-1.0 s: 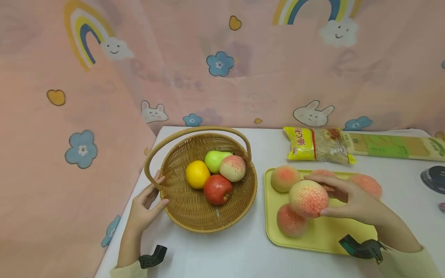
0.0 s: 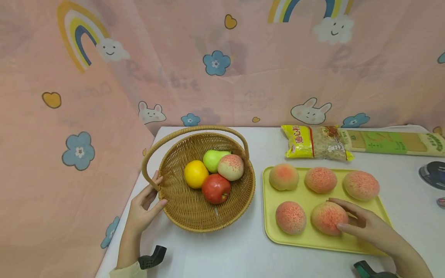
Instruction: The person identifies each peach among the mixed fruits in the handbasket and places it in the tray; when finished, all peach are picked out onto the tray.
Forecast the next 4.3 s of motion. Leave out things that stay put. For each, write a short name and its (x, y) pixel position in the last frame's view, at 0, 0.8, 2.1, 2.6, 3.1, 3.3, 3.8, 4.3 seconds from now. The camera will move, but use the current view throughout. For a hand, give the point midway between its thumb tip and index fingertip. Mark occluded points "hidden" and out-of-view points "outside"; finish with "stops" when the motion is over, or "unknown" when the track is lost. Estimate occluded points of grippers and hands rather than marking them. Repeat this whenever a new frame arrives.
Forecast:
large pink speckled peach: (330, 219) (328, 221) (322, 227) stops
pink speckled peach: (231, 168) (231, 168) (231, 168) (231, 168) (230, 168) (229, 168) (226, 180) (218, 184)
right hand: (338, 207) (333, 212) (286, 186) (242, 167) (230, 162) (227, 163) (223, 166) (218, 167)

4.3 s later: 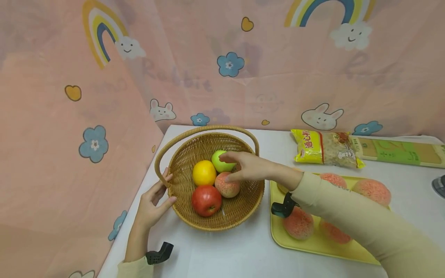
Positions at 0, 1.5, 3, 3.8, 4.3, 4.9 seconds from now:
right hand: (228, 168) (227, 179) (231, 187) (231, 189) (225, 180) (230, 178)

